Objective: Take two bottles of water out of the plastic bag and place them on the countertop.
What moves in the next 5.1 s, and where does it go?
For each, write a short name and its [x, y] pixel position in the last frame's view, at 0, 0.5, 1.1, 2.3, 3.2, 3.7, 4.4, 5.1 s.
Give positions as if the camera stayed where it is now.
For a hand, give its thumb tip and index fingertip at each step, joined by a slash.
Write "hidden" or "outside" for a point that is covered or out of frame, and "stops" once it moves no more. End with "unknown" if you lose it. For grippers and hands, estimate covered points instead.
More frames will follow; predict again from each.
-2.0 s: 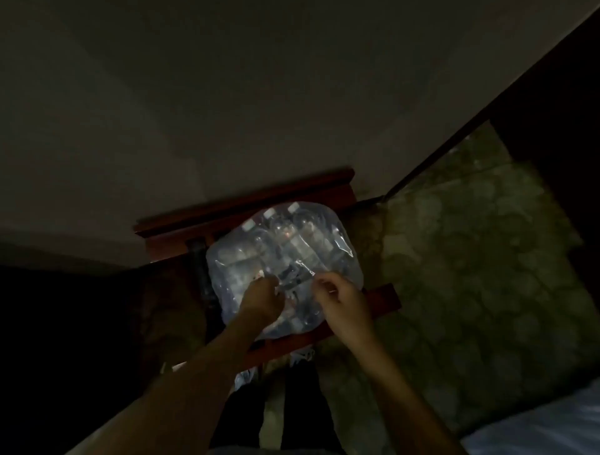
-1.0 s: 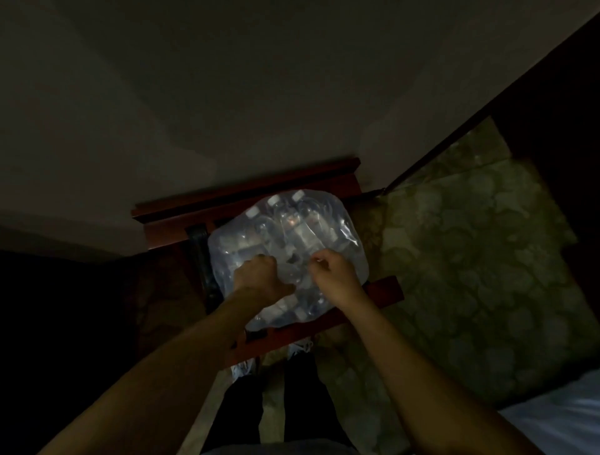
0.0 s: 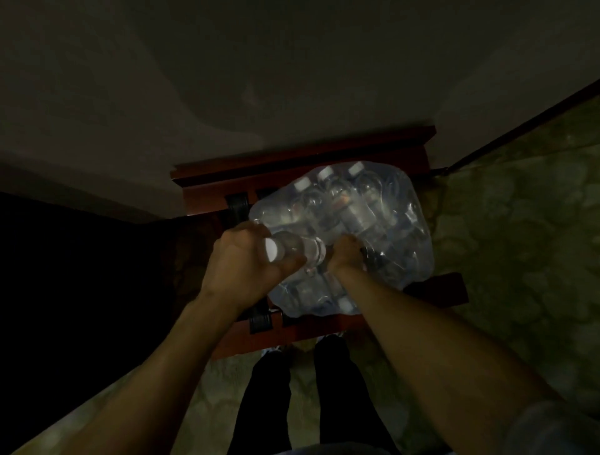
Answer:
clear water bottle with white cap: [295, 250] [296, 243] [281, 220] hidden hidden hidden hidden hidden
left hand: [301, 253]/[271, 245] [303, 235]/[282, 225] [272, 189]/[260, 174] unknown
right hand: [331, 247]/[347, 243] [323, 254]/[335, 250] [366, 213]/[374, 229] unknown

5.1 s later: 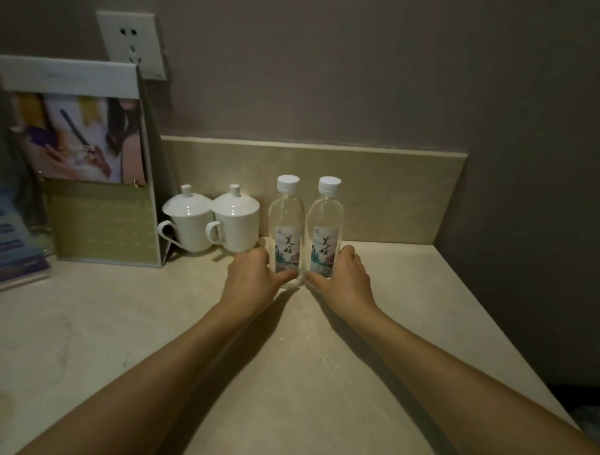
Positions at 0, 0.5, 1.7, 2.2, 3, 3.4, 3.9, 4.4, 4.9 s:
clear water bottle with white cap: [287, 233] [282, 219] [276, 209] stops
clear water bottle with white cap: [324, 234] [316, 221] [308, 210] stops
left hand: [297, 270]/[283, 256] [290, 251]/[276, 247] [279, 237]/[265, 245] [272, 243]/[266, 244] [282, 230]/[268, 240] [282, 231]/[269, 241] [282, 230]/[271, 243] [298, 233]/[286, 247] [449, 245]/[433, 271]
right hand: [305, 272]/[333, 255] [300, 256]/[325, 243] [292, 240]/[315, 229] [293, 237]/[315, 225] [293, 237]/[314, 227] [294, 237]/[314, 227] [294, 238]/[315, 227] [307, 234]/[321, 231] [449, 246]/[460, 270]

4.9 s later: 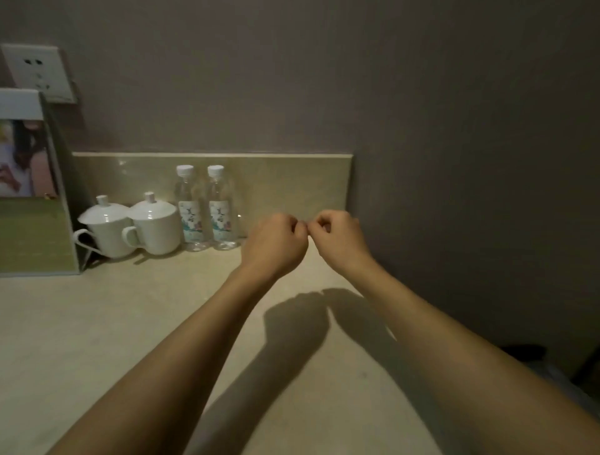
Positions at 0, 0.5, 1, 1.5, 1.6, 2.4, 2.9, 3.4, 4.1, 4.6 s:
clear water bottle with white cap: hidden hidden hidden hidden hidden hidden hidden hidden [565, 422] [545, 413]
left hand: [303, 221]/[302, 245] outside outside [560, 370]/[560, 382] [559, 376]/[559, 386] [555, 412]/[566, 424] [553, 416]/[559, 430] [558, 412]/[560, 424] [567, 413]/[567, 426] [554, 401]/[533, 407]
right hand: [311, 224]/[317, 240] outside outside [587, 387]/[597, 394] [579, 395]/[590, 402] [548, 408]/[545, 410] [546, 425]/[555, 419] [553, 417]/[556, 414] [583, 416]/[595, 434] [546, 418]/[534, 419]

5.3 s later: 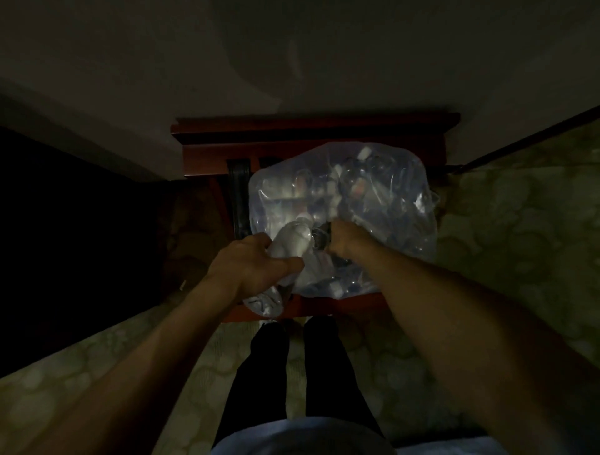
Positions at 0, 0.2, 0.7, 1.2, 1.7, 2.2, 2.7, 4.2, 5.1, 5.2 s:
clear water bottle with white cap: [283, 265] [287, 264] [294, 260] [291, 186] hidden hidden hidden hidden hidden hidden
clear water bottle with white cap: hidden [329, 252] [351, 229] [364, 199] hidden hidden hidden hidden hidden hidden
left hand: [300, 259]/[277, 247] [307, 258]/[279, 250] [315, 257]/[287, 263] [315, 212]/[289, 175] unknown
right hand: [318, 248]/[323, 243] [319, 257]/[326, 243] [349, 217]/[363, 200] [356, 141]/[394, 123] unknown

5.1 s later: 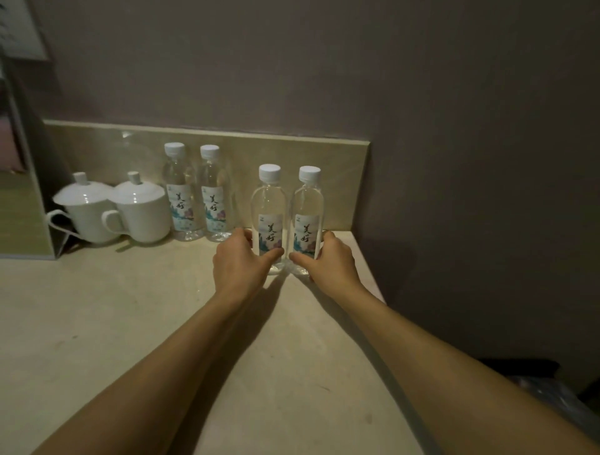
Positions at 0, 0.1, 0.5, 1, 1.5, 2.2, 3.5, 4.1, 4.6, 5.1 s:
clear water bottle with white cap: [270, 220] [264, 216] [256, 208] [252, 201] [250, 196] [249, 195] [253, 196] [249, 192] [249, 192] hidden
clear water bottle with white cap: [306, 221] [298, 217] [286, 207] [280, 199] [277, 194] [274, 193] [276, 194] [272, 194] hidden hidden
left hand: [283, 245]/[257, 237] [276, 241]/[247, 234] [265, 230]/[240, 223] [258, 221]/[235, 218] [253, 217]/[235, 211] [253, 216]/[233, 211] [254, 218]/[236, 214] [271, 200]/[273, 213] [522, 212]/[519, 233] outside
right hand: [288, 253]/[309, 242] [282, 248]/[305, 238] [271, 235]/[295, 226] [264, 227]/[286, 219] [264, 222]/[286, 216] [264, 220]/[286, 213] [265, 221]/[286, 214] [293, 216]/[297, 219] [566, 230]/[574, 250] outside

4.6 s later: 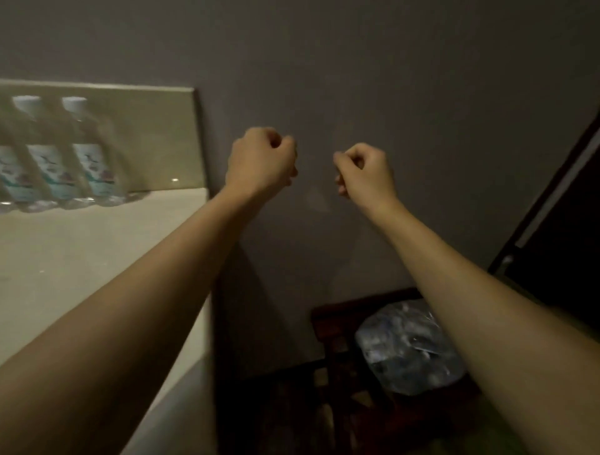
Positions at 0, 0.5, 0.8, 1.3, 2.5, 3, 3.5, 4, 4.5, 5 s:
clear water bottle with white cap: hidden hidden hidden hidden [429, 353] [441, 327] [451, 314] [458, 314] [458, 300] [433, 271]
clear water bottle with white cap: hidden hidden hidden hidden hidden hidden [396, 358] [420, 342] [438, 310] [416, 274]
left hand: [287, 136]/[295, 158] [449, 235]/[449, 250] [442, 268]/[444, 279] [426, 316]/[427, 325] [416, 346]/[412, 346] [415, 355]/[410, 354] [417, 358]/[414, 360] [424, 342]/[419, 336] [437, 305]/[425, 305] [418, 264]/[406, 260]
right hand: [338, 152]/[341, 169] [469, 247]/[472, 253] [461, 271]/[461, 275] [439, 325]/[446, 325] [437, 353]/[437, 357] [441, 324]/[441, 321] [451, 311]/[455, 307] [461, 312]/[464, 308] [453, 295]/[453, 291] [427, 261]/[432, 258]

